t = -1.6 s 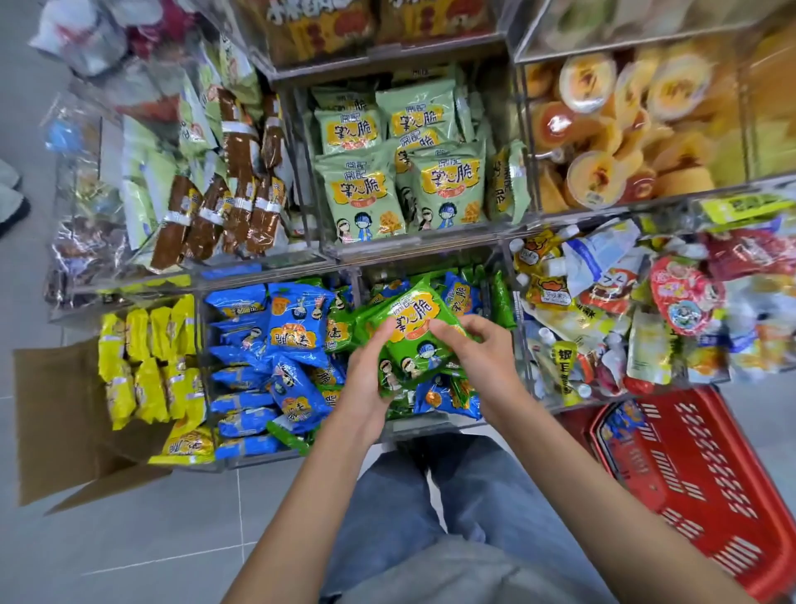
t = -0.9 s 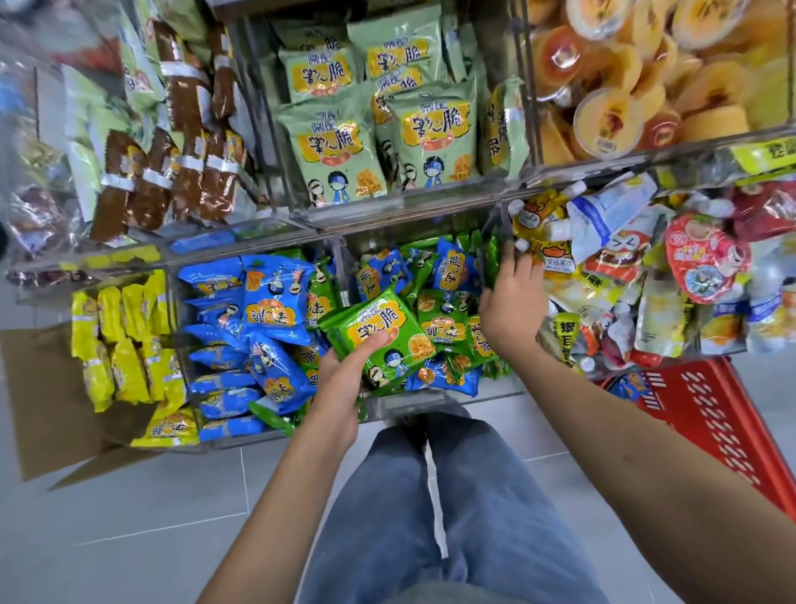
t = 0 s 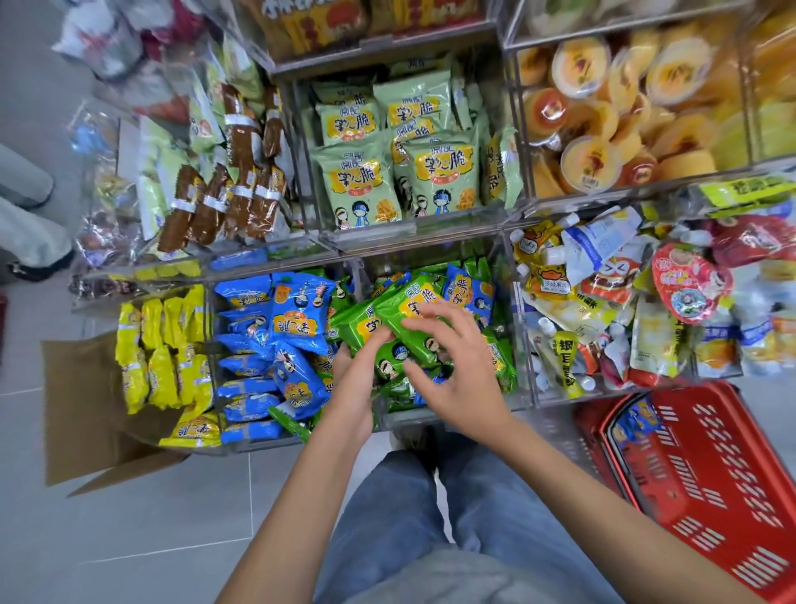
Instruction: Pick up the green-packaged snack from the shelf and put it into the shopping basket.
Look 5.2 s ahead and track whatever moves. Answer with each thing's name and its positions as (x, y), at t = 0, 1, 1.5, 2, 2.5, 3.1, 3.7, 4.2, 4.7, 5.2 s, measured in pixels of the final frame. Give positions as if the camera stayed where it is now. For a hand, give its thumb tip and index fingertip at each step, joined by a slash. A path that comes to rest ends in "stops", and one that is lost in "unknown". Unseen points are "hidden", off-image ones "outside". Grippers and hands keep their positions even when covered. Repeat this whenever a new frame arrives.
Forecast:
green snack packet: (417, 318) (403, 369) (388, 364) (393, 361) (428, 472) outside outside (729, 493) (730, 497) (736, 502)
green snack packet: (446, 338) (446, 338) (446, 338) (464, 346) (571, 488) outside outside (646, 507) (655, 503) (688, 511)
left hand: (389, 324)/(379, 327) (426, 355)/(406, 354) (398, 364)/(384, 363) (410, 355)/(381, 356) (436, 460)/(421, 408) outside/(739, 593) outside (677, 484)/(661, 469) (677, 485)/(661, 471) (686, 479)/(664, 462)
right hand: (407, 353)/(402, 323) (425, 351)/(424, 327) (441, 352)/(446, 298) (452, 351)/(469, 329) (563, 462)/(568, 454) outside outside (647, 514)/(644, 521) (663, 507)/(657, 509) (666, 487)/(661, 481)

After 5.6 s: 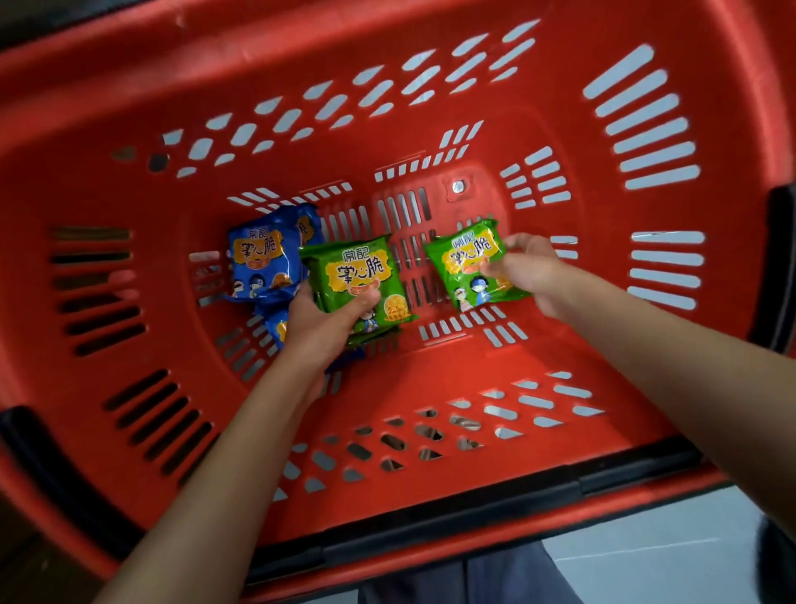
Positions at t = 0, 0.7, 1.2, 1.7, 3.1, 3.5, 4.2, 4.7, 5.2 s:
green snack packet: hidden hidden (358, 310) (362, 311) (509, 235) (497, 263) (503, 282) stops
green snack packet: (359, 288) (382, 293) (420, 286) (488, 268) (463, 279) (463, 279) hidden hidden hidden
green snack packet: (476, 265) (478, 246) (478, 246) hidden hidden hidden hidden hidden hidden
left hand: (375, 289)/(345, 273) (392, 285)/(366, 266) (346, 272)/(323, 276) (341, 294)/(338, 286) (449, 402)/(427, 408) (466, 412)/(440, 422) outside/(265, 516) unknown
right hand: (475, 269)/(489, 248) (469, 236)/(478, 229) (424, 273)/(440, 249) (503, 255)/(507, 227) (476, 266)/(543, 228) (463, 287)/(541, 242) unknown

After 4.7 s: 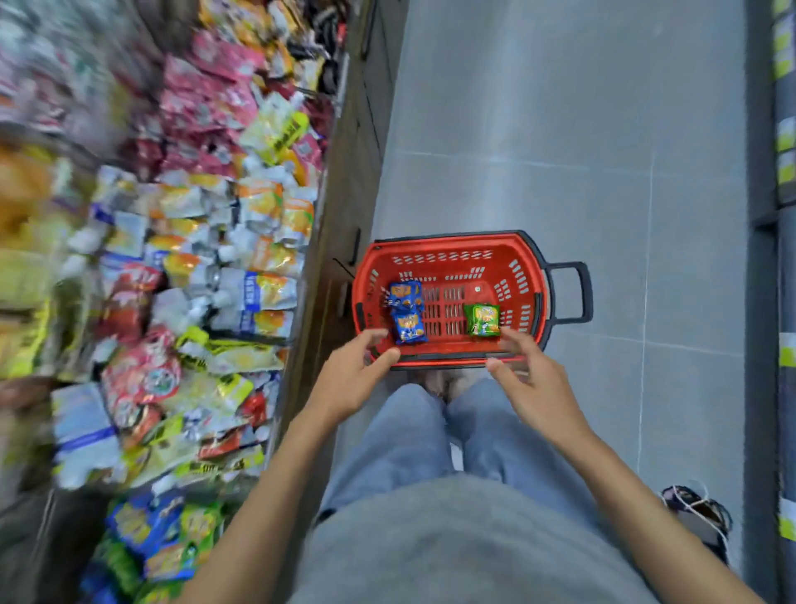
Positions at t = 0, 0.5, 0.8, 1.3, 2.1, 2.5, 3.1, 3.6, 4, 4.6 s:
green snack packet: hidden (199, 527) (199, 527) (199, 527) (144, 597) outside outside outside hidden hidden
green snack packet: hidden hidden hidden hidden hidden hidden hidden outside (78, 575) (105, 564)
left hand: (394, 352)/(388, 336) (348, 541)/(337, 513) outside outside outside outside outside outside outside outside
right hand: (486, 362)/(494, 328) (454, 499)/(441, 462) (331, 602)/(315, 571) (174, 586)/(195, 527) outside/(146, 569) outside outside outside (89, 582)/(104, 546) (112, 561)/(127, 524)

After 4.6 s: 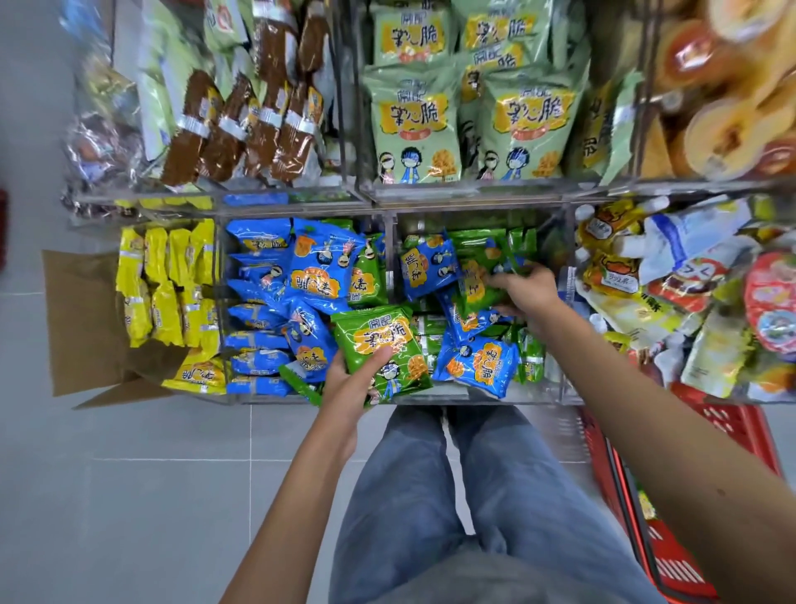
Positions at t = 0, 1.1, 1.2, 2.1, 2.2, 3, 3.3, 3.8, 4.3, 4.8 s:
green snack packet: hidden hidden hidden hidden hidden hidden hidden (656, 474) (654, 455) (661, 464)
green snack packet: (382, 351) (698, 571) outside outside (790, 549) (717, 497) (718, 497) (711, 498) (692, 493) (718, 502)
green snack packet: (480, 269) outside outside (768, 603) (735, 559) (676, 480) (670, 486) (699, 496) hidden hidden
left hand: (390, 344)/(361, 346) (680, 560)/(660, 496) outside/(714, 555) outside/(776, 542) (763, 541)/(740, 512) (688, 487)/(683, 477) (687, 483)/(684, 474) (688, 468)/(678, 474) (667, 454)/(667, 456) (675, 465)/(674, 464)
right hand: (484, 276)/(504, 268) outside outside (760, 597)/(753, 590) (724, 555)/(725, 555) (679, 485)/(671, 484) (683, 487)/(667, 486) (688, 479)/(681, 481) (671, 489)/(666, 499) (688, 490)/(687, 490)

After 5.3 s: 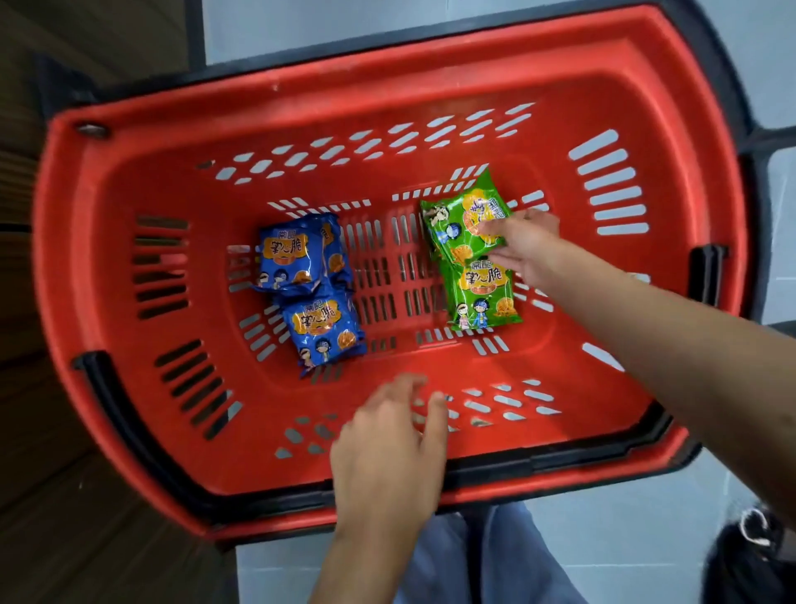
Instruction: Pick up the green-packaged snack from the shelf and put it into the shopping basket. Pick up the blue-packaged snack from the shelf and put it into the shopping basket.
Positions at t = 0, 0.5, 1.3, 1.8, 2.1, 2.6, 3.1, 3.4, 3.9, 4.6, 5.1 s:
left hand: (439, 386)/(425, 371) (449, 399)/(427, 406) unknown
right hand: (473, 226)/(498, 219) (493, 225)/(517, 227) unknown

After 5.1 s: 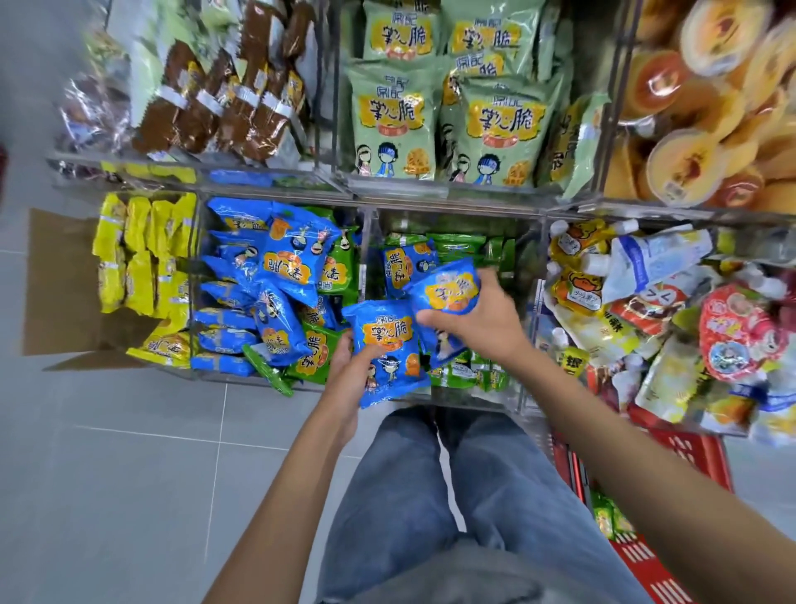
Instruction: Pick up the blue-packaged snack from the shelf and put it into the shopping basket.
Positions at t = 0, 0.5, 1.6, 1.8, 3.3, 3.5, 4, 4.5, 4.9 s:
blue snack packet: (387, 349) (394, 405) (399, 409) (380, 404) (481, 520) outside outside (609, 442) (618, 435)
blue snack packet: (445, 294) (386, 354) (343, 346) (335, 344) hidden hidden hidden hidden hidden
blue snack packet: (444, 344) (436, 319) (391, 342) (385, 343) (521, 453) (633, 546) (710, 601) (600, 458) (604, 452)
blue snack packet: (408, 264) (408, 264) (408, 264) (408, 264) outside outside outside (619, 466) (596, 438)
left hand: (383, 344)/(378, 325) (392, 358)/(378, 340) (375, 344)/(395, 337) (375, 343)/(371, 344) (536, 491)/(536, 470) outside/(659, 586) outside (628, 470)/(614, 461) (634, 464)/(620, 451)
right hand: (414, 314)/(457, 283) (432, 303)/(447, 289) (392, 342)/(386, 334) (406, 318)/(388, 326) outside outside outside (614, 467)/(614, 467) (590, 438)/(589, 444)

